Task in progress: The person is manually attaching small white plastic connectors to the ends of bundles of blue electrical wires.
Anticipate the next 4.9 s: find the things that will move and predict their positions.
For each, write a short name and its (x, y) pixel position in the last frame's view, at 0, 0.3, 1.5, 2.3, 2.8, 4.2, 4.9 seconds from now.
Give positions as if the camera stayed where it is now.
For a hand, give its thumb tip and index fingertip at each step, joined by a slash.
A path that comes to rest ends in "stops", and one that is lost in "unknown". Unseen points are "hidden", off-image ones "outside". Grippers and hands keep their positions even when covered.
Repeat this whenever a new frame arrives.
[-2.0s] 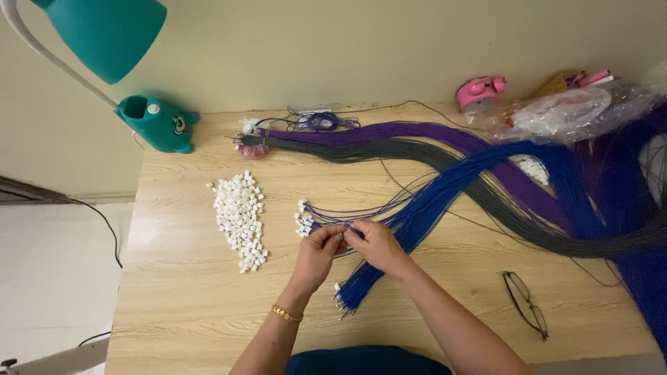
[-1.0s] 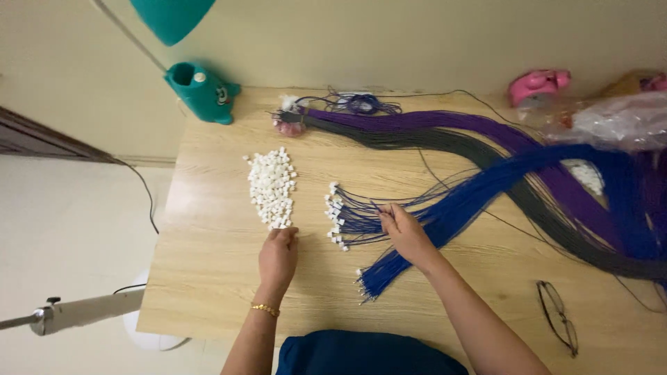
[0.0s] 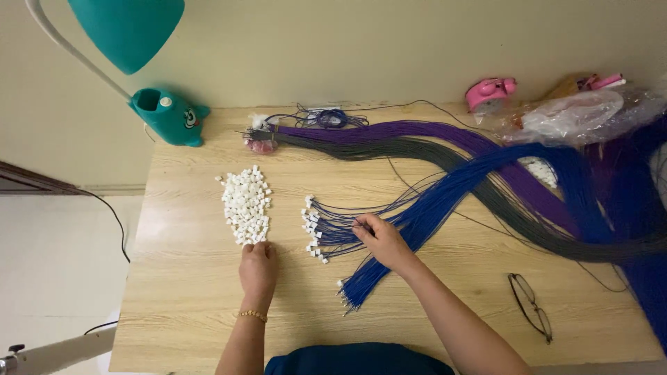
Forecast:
left hand: (269, 247)/(268, 246) (295, 239)/(292, 236) (338, 233)/(342, 225) (339, 236)/(345, 228) (335, 235)/(343, 228) (333, 240)/(336, 231) (272, 253)/(269, 252)

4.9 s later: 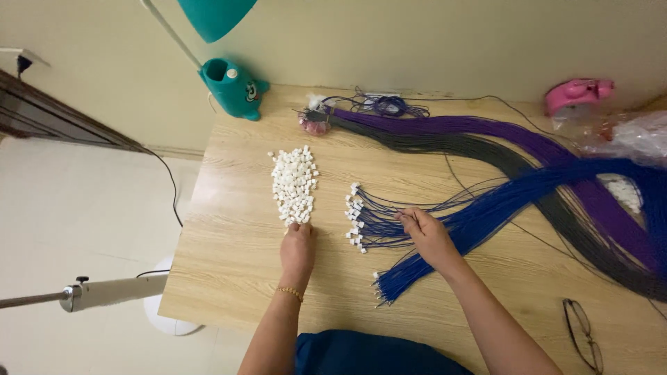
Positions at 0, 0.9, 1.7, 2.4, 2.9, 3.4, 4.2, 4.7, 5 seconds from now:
small bunch of blue wires: (405, 216) (405, 219) (406, 224) (417, 208) (403, 218) (401, 219) (401, 223) (389, 222) hidden
small white connector: hidden hidden hidden hidden (295, 233) (379, 224) (386, 225) hidden hidden
left hand: (312, 230)/(309, 229) (380, 222)/(384, 216) (383, 226)/(387, 220) (307, 232)/(294, 223) (304, 237)/(294, 231) (374, 225)/(377, 220) (380, 227)/(383, 220) (379, 225)/(383, 221) (356, 216)/(356, 207)
right hand: (404, 218)/(398, 218) (398, 221)/(399, 220) (396, 224)/(401, 226) (412, 208)/(408, 211) (399, 222)/(398, 216) (395, 223)/(395, 222) (396, 224)/(398, 227) (389, 228)/(394, 231) (395, 267)/(393, 258)

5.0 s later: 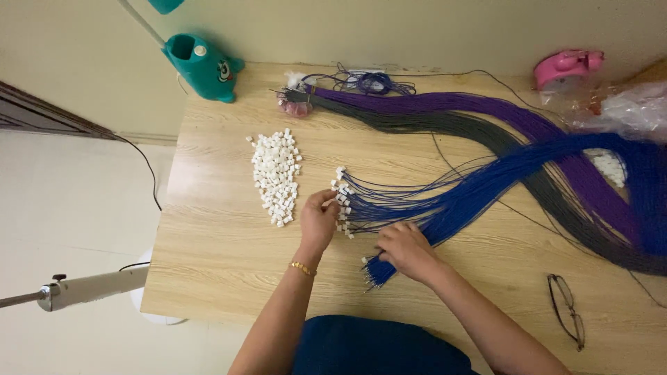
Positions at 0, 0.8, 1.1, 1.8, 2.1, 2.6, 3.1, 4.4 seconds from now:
bunch of blue wires with white connectors: (365, 206) (365, 206) (365, 206) (366, 204) (368, 180) (361, 176) stops
small bunch of blue wires: hidden (377, 249) (370, 254) (376, 267) (381, 264) (369, 225) (380, 209) (389, 205)
blue wire with white connector: (364, 259) (363, 253) (351, 238) hidden hidden hidden hidden hidden
left hand: (337, 204)/(338, 194) (365, 252)/(365, 245) (357, 241)/(357, 237) (359, 229)/(354, 215) (347, 188)/(345, 182) (336, 191)/(347, 186) (294, 218)/(291, 214) (356, 213)/(359, 203)
right hand: (379, 254)/(377, 245) (381, 253)/(384, 247) (380, 256)/(375, 241) (389, 266)/(391, 262) (393, 265)/(393, 260) (379, 229)/(379, 225) (376, 220)/(376, 209) (379, 209)/(379, 210)

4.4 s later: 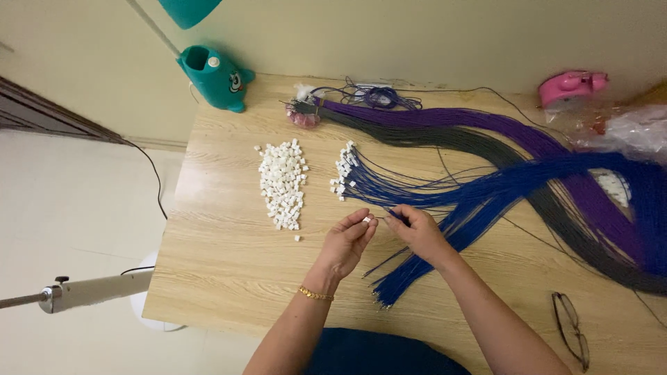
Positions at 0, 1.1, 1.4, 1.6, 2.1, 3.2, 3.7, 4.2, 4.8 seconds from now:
small white connector: (367, 220) (370, 214) (374, 213) (373, 215) (373, 216) (377, 224) (350, 233) stops
small white connector: (298, 237) (298, 237) (298, 237) (298, 237) (298, 237) (298, 237) (298, 237) (302, 236) (368, 216)
left hand: (364, 222)/(367, 212) (364, 219)/(365, 209) (365, 218)/(367, 211) (365, 217)/(367, 214) (363, 219)/(366, 214) (370, 226)/(373, 223) (335, 224)/(330, 210) (311, 233)/(305, 233) (359, 216)/(364, 212)

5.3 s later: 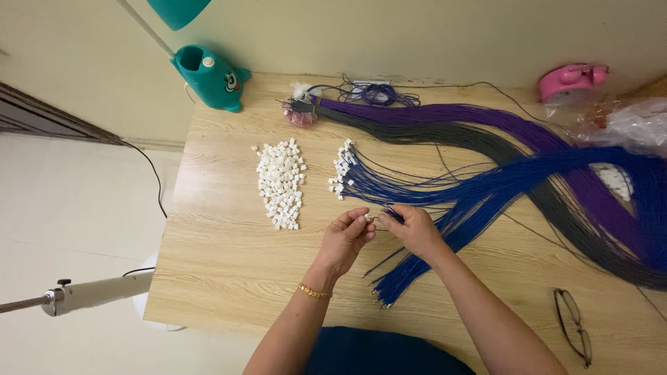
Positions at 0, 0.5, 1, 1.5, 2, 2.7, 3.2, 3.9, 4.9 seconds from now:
small bunch of blue wires: (394, 215) (392, 215) (390, 215) (388, 219) (402, 204) (398, 209) (393, 214) stops
small white connector: (368, 218) (371, 219) (372, 220) (374, 220) (349, 233) stops
left hand: (361, 218)/(367, 211) (364, 219)/(369, 212) (365, 220)/(369, 214) (370, 221)/(375, 217) (343, 221)/(341, 211) (299, 227)/(297, 223) (354, 220)/(358, 217) (368, 219)/(372, 220) (365, 221)/(370, 215)
right hand: (382, 218)/(382, 215) (382, 217)/(385, 219) (380, 218)/(387, 218) (379, 222)/(387, 223) (389, 203)/(387, 205) (387, 213)/(391, 215) (382, 216)/(385, 220) stops

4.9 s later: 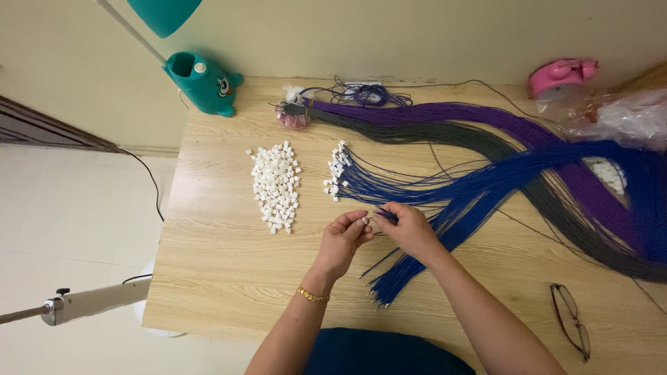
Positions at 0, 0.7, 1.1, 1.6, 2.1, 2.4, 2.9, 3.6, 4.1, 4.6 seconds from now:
small bunch of blue wires: (387, 216) (383, 220) (387, 212) (392, 206) (393, 212) (394, 212) (392, 214) (389, 218) (385, 221) (394, 204)
small white connector: (365, 221) (369, 222) (361, 215) (347, 231) stops
small white connector: hidden hidden hidden hidden hidden (365, 216) (365, 218) (368, 222) (371, 223) (348, 225)
left hand: (361, 221)/(366, 214) (364, 222)/(369, 217) (358, 218)/(362, 214) (295, 228)/(285, 231) (349, 219)/(350, 214) (361, 216)/(365, 211) (364, 219)/(366, 207) (363, 222)/(369, 215) (367, 223)/(373, 219) (295, 224)/(288, 225)
right hand: (376, 219)/(380, 218) (373, 222)/(380, 217) (379, 213)/(380, 209) (383, 208)/(386, 210) (381, 213)/(386, 218) (382, 212)/(386, 216) (380, 217)/(383, 218) (379, 220)/(383, 216) (378, 227)/(381, 219) (382, 206)/(388, 204)

